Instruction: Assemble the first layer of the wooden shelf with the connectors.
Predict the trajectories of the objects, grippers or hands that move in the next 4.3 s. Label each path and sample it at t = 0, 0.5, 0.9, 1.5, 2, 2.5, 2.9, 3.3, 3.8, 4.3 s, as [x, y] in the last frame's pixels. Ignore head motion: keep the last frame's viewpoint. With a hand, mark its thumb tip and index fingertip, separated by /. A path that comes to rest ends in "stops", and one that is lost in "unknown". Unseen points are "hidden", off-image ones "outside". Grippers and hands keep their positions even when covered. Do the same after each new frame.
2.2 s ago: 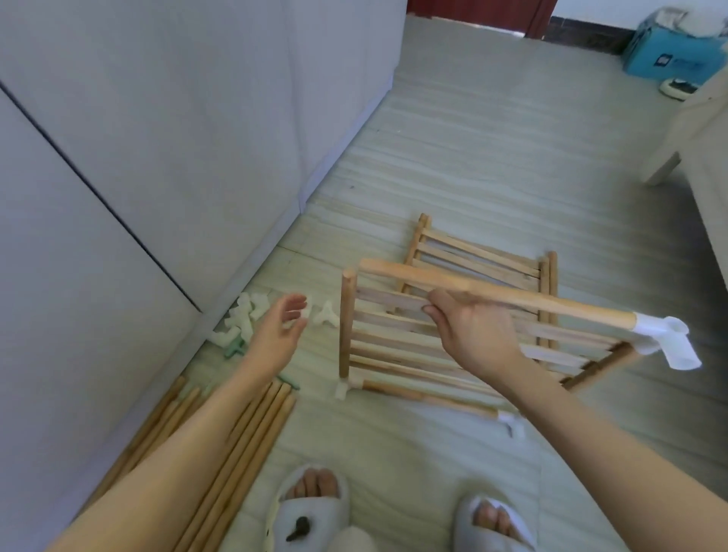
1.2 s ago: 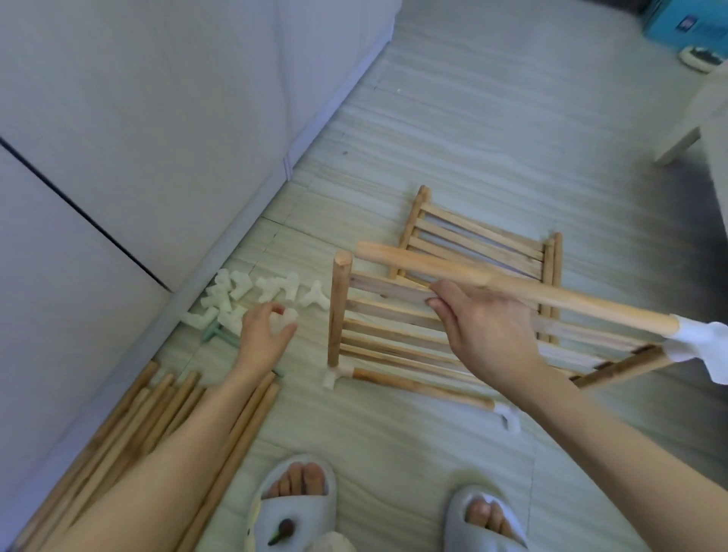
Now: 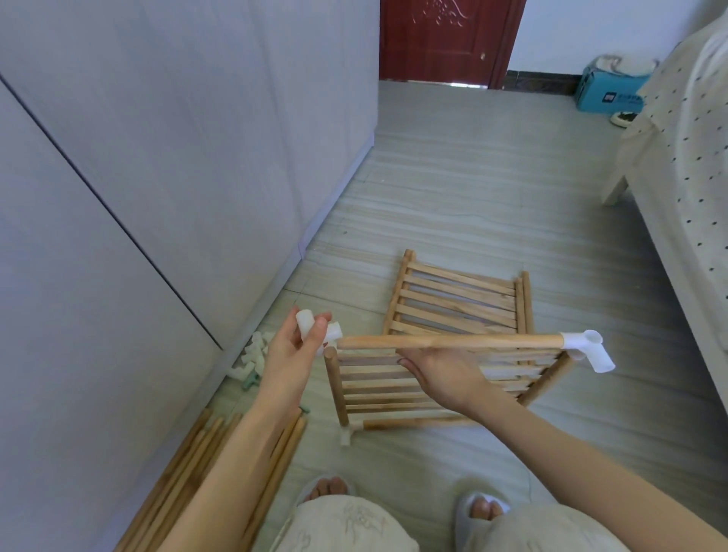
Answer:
slatted wooden shelf panel with white corner connectors: [438, 378] [445, 385] [448, 386] [448, 388] [446, 389] [444, 395] [449, 395] [448, 390] [446, 397] [449, 397]
white plastic corner connector: [318, 329] [328, 336] [336, 333] [346, 333] [344, 333] [346, 332] [350, 329] [334, 331] [337, 339] [370, 336]
left hand: [326, 318]/[327, 306] [331, 325]/[314, 301] [328, 321]/[315, 300] [360, 327]/[359, 300] [354, 332]/[359, 301] [359, 328]/[355, 317] [356, 324]/[358, 313] [342, 328]/[344, 318] [344, 336]/[351, 324] [383, 335]/[386, 326]
right hand: [400, 352]/[395, 346] [402, 354]/[401, 352] [404, 358]/[400, 344] [407, 365]/[401, 339] [408, 369]/[403, 339] [399, 354]/[395, 357] [386, 349]/[380, 336] [391, 336]/[387, 327] [392, 342]/[384, 331] [400, 339]/[399, 332]

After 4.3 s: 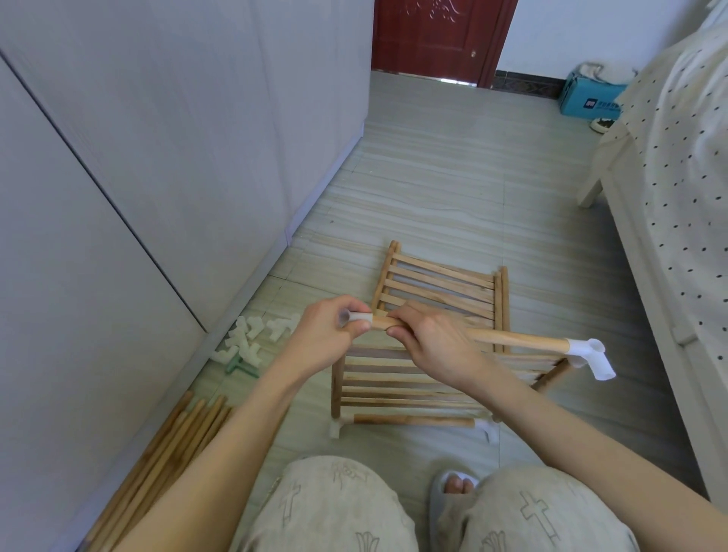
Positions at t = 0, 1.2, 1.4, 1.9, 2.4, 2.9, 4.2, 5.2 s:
slatted wooden shelf panel with white corner connectors: [430, 376] [472, 358] [469, 352] [459, 355] [448, 354] [443, 355] [427, 354] [419, 342]
white plastic corner connector: [357, 318] [581, 293] [579, 328] [586, 363] [564, 363] [562, 365] [554, 363] [555, 352]
left hand: [369, 317]/[373, 309] [550, 295]/[554, 266] [570, 334]/[564, 298] [562, 354]/[561, 334] [556, 360]/[540, 339] [496, 342]/[490, 324] [363, 284]/[346, 305] [353, 265]/[370, 284]
right hand: [386, 321]/[385, 315] [572, 284]/[563, 281] [571, 323]/[562, 312] [572, 352]/[573, 358] [550, 350]/[565, 363] [566, 305]/[539, 329] [559, 302]/[534, 328] [556, 284]/[504, 321]

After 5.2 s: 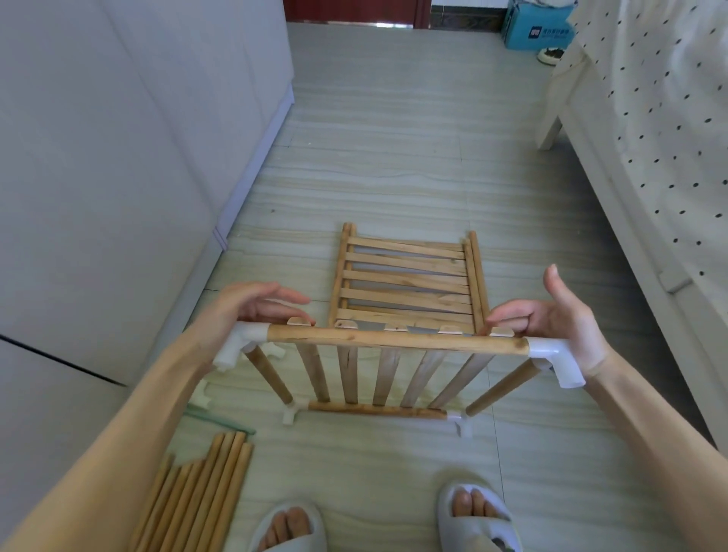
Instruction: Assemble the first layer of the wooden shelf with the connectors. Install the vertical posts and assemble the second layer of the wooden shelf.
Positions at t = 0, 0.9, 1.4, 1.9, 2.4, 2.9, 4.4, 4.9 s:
slatted wooden shelf panel with white corner connectors: [384, 373] [392, 335] [376, 379] [392, 429] [400, 467] [393, 418] [393, 407] [393, 407]
white plastic corner connector: [556, 356] [529, 239] [488, 272] [466, 318] [479, 353] [463, 328] stops
round wooden post: hidden hidden hidden hidden hidden hidden [86, 550] [107, 540]
left hand: [280, 285]/[309, 305] [291, 288]/[328, 309] [271, 305]/[307, 336] [300, 360]/[298, 382] [297, 412]/[300, 414] [311, 379]/[317, 378] [132, 538]/[91, 516] [141, 533]/[106, 516]
right hand: [544, 264]/[487, 324] [497, 286]/[452, 326] [480, 313]/[435, 356] [475, 358]/[467, 376] [504, 417]/[492, 417] [476, 381]/[467, 383] [354, 490]/[347, 442] [356, 490]/[347, 445]

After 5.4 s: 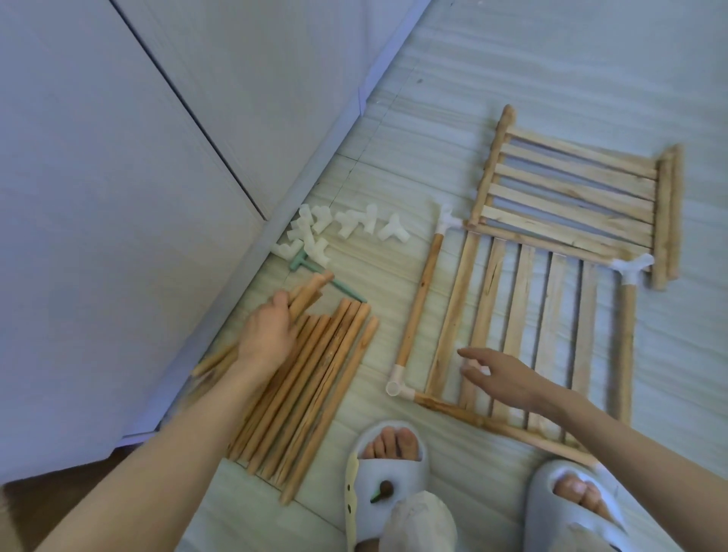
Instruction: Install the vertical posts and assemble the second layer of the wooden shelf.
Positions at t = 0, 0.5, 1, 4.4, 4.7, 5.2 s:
round wooden post: hidden [522, 329] outside outside outside outside
round wooden post: [264, 332] [476, 357] [510, 339] [444, 427] stops
round wooden post: [262, 330] [492, 352] [477, 352] [345, 395] [446, 260] [629, 120]
round wooden post: [264, 335] [497, 371] [516, 387] [376, 460] [520, 345] outside
left hand: [295, 318]/[285, 306] [529, 356]/[535, 305] [517, 318]/[529, 300] [398, 388]/[404, 360] [542, 249]/[587, 236] outside
right hand: [457, 363]/[454, 346] [597, 306]/[589, 322] outside outside outside [648, 223]/[660, 223]

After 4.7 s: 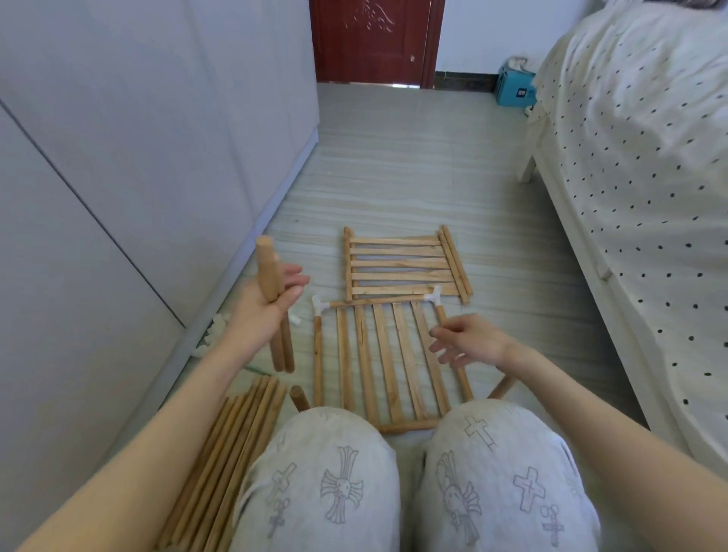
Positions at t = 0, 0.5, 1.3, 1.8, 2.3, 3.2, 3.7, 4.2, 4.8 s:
round wooden post: [274, 302] [348, 211] [304, 247] [315, 250] [316, 248] [313, 250] stops
round wooden post: [283, 313] [380, 244] [460, 247] [456, 250] stops
white plastic multi-way connector: [291, 317] [291, 317] [291, 317] [291, 317] [291, 317] [291, 317] [291, 317] [293, 321] [283, 224]
left hand: [301, 285]/[312, 276] [369, 219]/[378, 210] [298, 243]/[305, 242] [313, 249]/[318, 248] [313, 251]/[319, 250] [313, 259]/[319, 255] [284, 312]/[274, 300] [295, 323]/[297, 317] [279, 225]/[283, 211]
right hand: [434, 330]/[429, 333] [375, 273]/[377, 272] [445, 256]/[449, 263] [444, 261]/[446, 267] [438, 267]/[444, 273] [440, 268]/[444, 277] [360, 356]/[349, 334] [355, 373]/[350, 342] [364, 368]/[350, 341]

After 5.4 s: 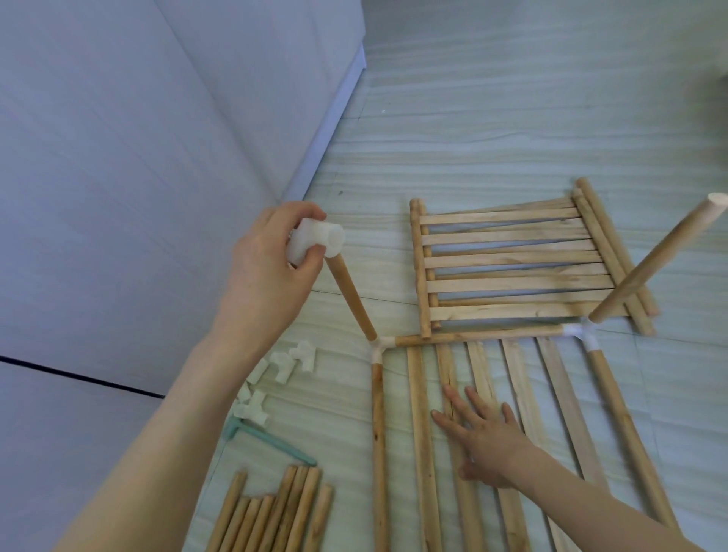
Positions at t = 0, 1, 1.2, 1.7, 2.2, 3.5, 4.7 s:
white plastic multi-way connector: [315, 238] [333, 244] [334, 246] [318, 254] [346, 254] [333, 271] [383, 265]
left hand: [313, 240]/[326, 214] [336, 245]/[345, 252] [341, 238]/[347, 239] [324, 241]/[333, 250] [341, 187]/[370, 238] [319, 270]/[360, 263] [376, 236]/[384, 252]
right hand: [460, 469]/[432, 407] [461, 468]/[433, 408] [461, 468]/[433, 407] [461, 465]/[432, 407] [459, 465]/[434, 402] [342, 252]/[345, 266] [510, 370]/[507, 331]

